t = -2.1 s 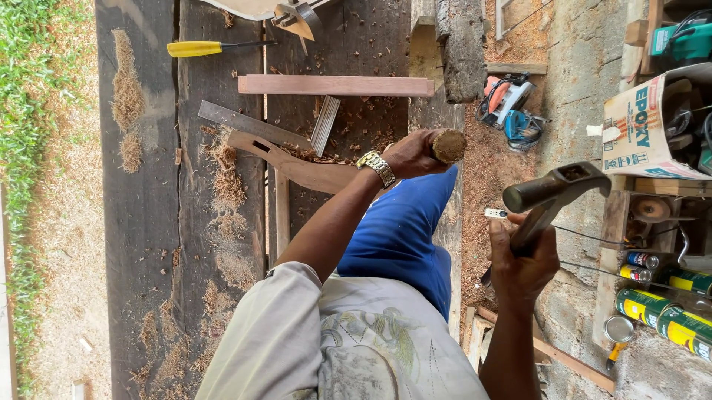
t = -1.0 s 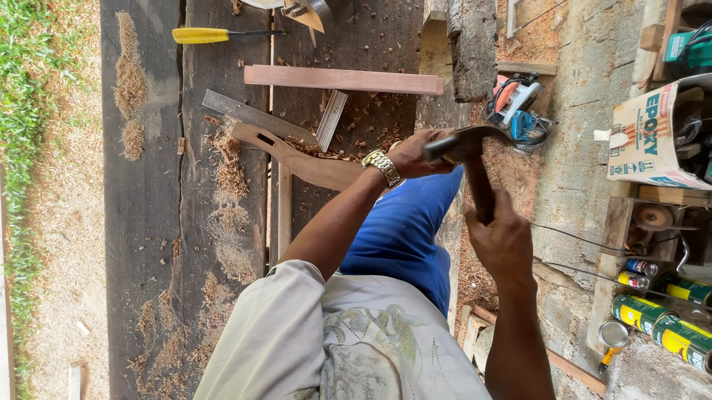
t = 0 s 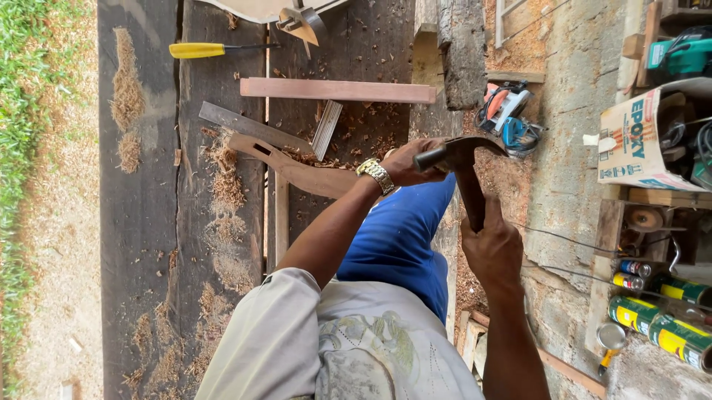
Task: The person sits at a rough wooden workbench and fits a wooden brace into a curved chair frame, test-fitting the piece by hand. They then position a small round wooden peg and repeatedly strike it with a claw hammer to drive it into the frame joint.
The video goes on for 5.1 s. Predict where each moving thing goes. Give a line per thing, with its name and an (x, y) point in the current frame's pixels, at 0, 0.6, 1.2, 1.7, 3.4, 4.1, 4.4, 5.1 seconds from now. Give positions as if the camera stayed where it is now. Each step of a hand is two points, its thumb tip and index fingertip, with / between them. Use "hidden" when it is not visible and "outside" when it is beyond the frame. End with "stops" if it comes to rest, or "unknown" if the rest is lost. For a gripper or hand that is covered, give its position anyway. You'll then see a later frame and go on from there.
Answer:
claw hammer: (467, 182) (480, 183) (486, 179) (459, 182) (445, 280) (439, 279) (442, 270) (450, 262)
wide chisel with wooden handle: (432, 157) (435, 149) (436, 148) (423, 157) (324, 120) stops
narrow chisel with yellow handle: (214, 49) (214, 49) (214, 49) (214, 49) (214, 49) (220, 66) (189, 35) (426, 148)
left hand: (444, 178)/(445, 157) (442, 174)/(454, 149) (442, 172)/(455, 150) (436, 178)/(443, 161) (237, 75)/(230, 57) (206, 80)/(197, 65) (196, 22)/(178, 15) (455, 159)/(439, 162)
right hand: (467, 219)/(483, 199) (471, 215)/(487, 201) (475, 212)/(493, 199) (469, 211)/(484, 199) (427, 296)/(434, 300) (427, 295)/(436, 300) (427, 285)/(434, 288) (433, 278)/(439, 280)

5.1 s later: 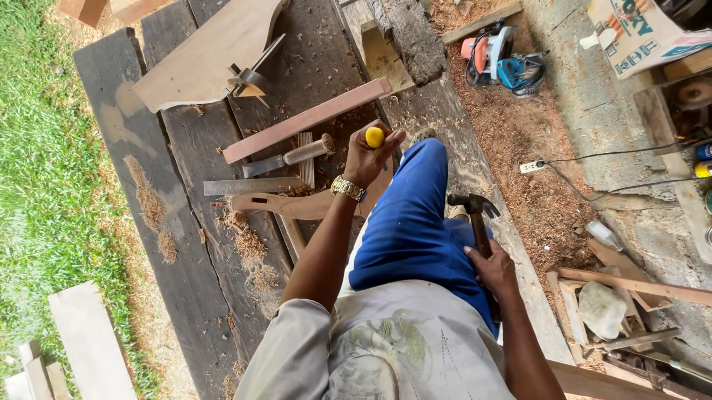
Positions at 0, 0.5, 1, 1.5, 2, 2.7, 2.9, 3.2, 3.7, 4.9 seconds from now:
claw hammer: (478, 227) (474, 228) (481, 223) (485, 218) (486, 212) (481, 194) (475, 181) (465, 170) (418, 166) (434, 167)
narrow chisel with yellow handle: (374, 138) (385, 132) (374, 139) (370, 139) (370, 141) (394, 140) (390, 140) (390, 144) hidden (364, 149)
left hand: (402, 134)/(392, 144) (403, 131)/(397, 125) (401, 135)/(388, 144) (398, 135)/(387, 141) (397, 137)/(388, 142) (418, 140)/(405, 146) (416, 140)/(405, 146) (412, 142)/(401, 148) (398, 149)/(403, 148) (388, 142)/(383, 150)
right hand: (465, 250)/(477, 249) (461, 251)/(476, 247) (465, 248)/(478, 247) (467, 243)/(482, 241) (468, 239)/(483, 235) (463, 223)/(479, 219) (459, 217)/(478, 209) (452, 205)/(474, 183) (431, 195)/(438, 175) (443, 199)/(457, 185)

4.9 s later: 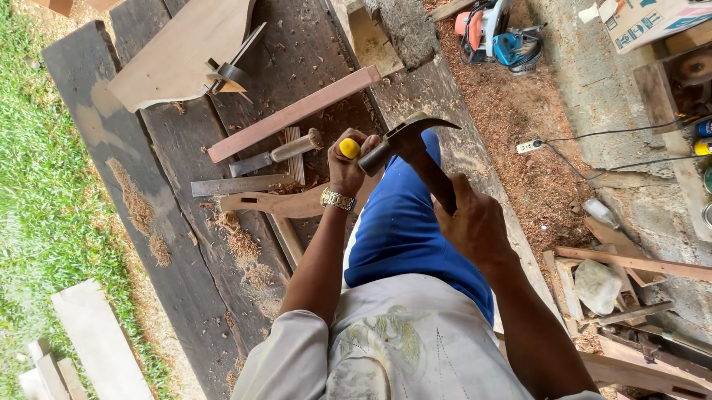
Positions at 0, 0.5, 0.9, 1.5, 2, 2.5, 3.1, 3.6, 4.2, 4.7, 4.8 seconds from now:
claw hammer: (424, 164) (431, 164) (430, 165) (415, 175) (438, 170) (434, 154) (456, 95) (576, 64) (403, 102) (477, 108) (483, 117)
narrow chisel with yellow handle: (349, 148) (350, 149) (361, 150) (371, 151) (363, 140) (380, 135) (390, 129) (387, 112) (384, 115) (362, 117) (362, 116)
left hand: (375, 137)/(371, 145) (377, 139)/(371, 146) (385, 141)/(380, 146) (398, 152)/(387, 153) (390, 131)/(381, 140) (401, 136)/(394, 140) (411, 130)/(402, 132) (410, 114)/(402, 115) (403, 116)/(398, 110) (385, 119)/(382, 117) (384, 117)/(383, 112)
right hand: (434, 198)/(448, 183) (440, 200)/(455, 181) (439, 199)/(453, 180) (433, 208)/(442, 188) (445, 207)/(458, 184) (436, 199)/(451, 166) (447, 150)/(457, 105) (523, 76)/outside (431, 146)/(424, 91) (455, 153)/(483, 143) (456, 159)/(483, 150)

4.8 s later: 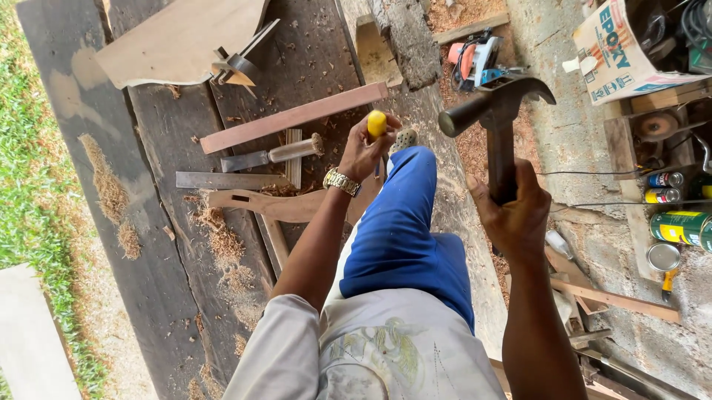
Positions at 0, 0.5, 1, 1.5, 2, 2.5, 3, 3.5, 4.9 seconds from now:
claw hammer: (501, 142) (501, 155) (499, 152) (597, 136) (425, 128) (407, 145) (470, 168) (482, 179) (458, 158)
narrow chisel with yellow handle: (376, 124) (382, 130) (386, 131) (390, 136) (389, 131) (378, 141) (371, 138) (383, 139) (397, 151)
left hand: (399, 129)/(396, 123) (409, 129)/(395, 138) (410, 131)/(399, 139) (413, 138)/(406, 137) (408, 135)/(402, 137) (394, 138)/(396, 141) (398, 134)/(384, 146) (408, 139)/(394, 148) (420, 151)/(403, 154)
right hand: (471, 178)/(496, 172) (472, 192)/(500, 194) (468, 191)/(498, 186) (525, 138)/(620, 104) (439, 174)/(455, 116) (430, 183)/(424, 135) (456, 197)/(479, 190) (464, 206)/(488, 208) (455, 184)/(472, 185)

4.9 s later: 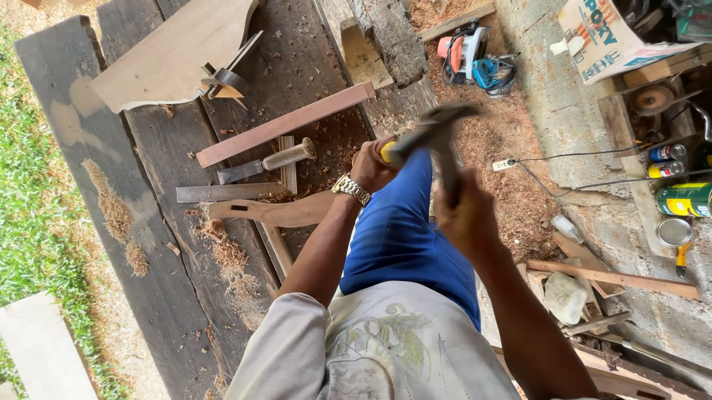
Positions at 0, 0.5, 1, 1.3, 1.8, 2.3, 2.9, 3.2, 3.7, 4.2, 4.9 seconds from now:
claw hammer: (445, 156) (626, 222) (491, 160) (417, 170) (438, 183) (445, 182) (456, 187) (393, 175) (455, 223) (475, 212) (439, 185)
narrow chisel with yellow handle: (388, 152) (390, 162) (390, 157) (389, 160) (396, 151) (357, 149) (357, 161) (362, 162) (371, 164) (367, 164) (359, 152)
left hand: (411, 150)/(394, 155) (411, 162)/(397, 167) (409, 161)/(400, 153) (409, 162)/(407, 156) (397, 139)/(405, 146) (385, 143)/(369, 155) (387, 154)/(374, 163) (386, 166)/(387, 162) (395, 158)/(383, 167) (391, 159)/(380, 165) (384, 149)/(377, 154)
right hand: (445, 181)/(461, 181) (522, 185)/(546, 184) (455, 196)/(481, 186) (432, 206)/(443, 184) (432, 215)/(452, 202) (435, 212)/(454, 200) (432, 208)/(458, 206) (414, 201)/(425, 195) (427, 202)/(439, 184) (430, 193)/(448, 185) (434, 214)/(452, 200)

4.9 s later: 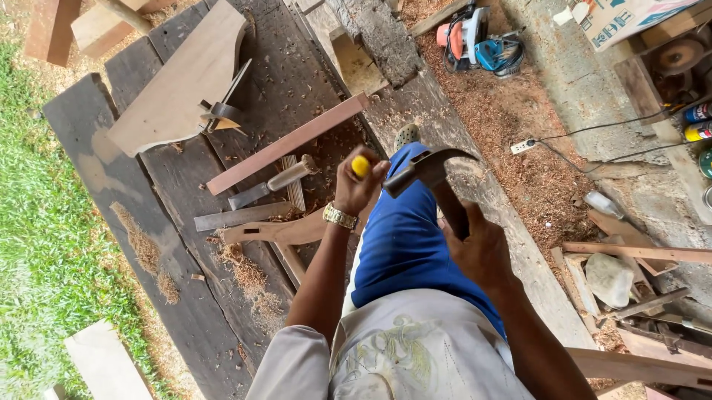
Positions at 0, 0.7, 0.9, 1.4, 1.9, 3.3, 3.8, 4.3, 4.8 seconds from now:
claw hammer: (443, 192) (461, 198) (460, 196) (453, 175) (506, 92) (407, 135) (589, 113) (420, 159) (472, 176)
narrow chisel with yellow handle: (360, 167) (353, 132) (353, 132) (382, 136) (380, 134) (381, 134) (381, 132) (382, 135) (369, 118)
left hand: (385, 161)/(378, 167) (376, 121)/(368, 134) (377, 121)/(368, 134) (404, 132)/(395, 136) (399, 130)/(393, 134) (398, 133)/(394, 133) (399, 129)/(392, 135) (403, 140)/(394, 136) (383, 88)/(381, 96)
right hand: (440, 223)/(458, 207) (450, 229)/(470, 220) (449, 228)/(470, 220) (442, 217)/(463, 187) (466, 152)/(508, 106) (431, 190)/(431, 133) (510, 141)/(525, 119) (427, 211)/(437, 161) (458, 221)/(484, 180)

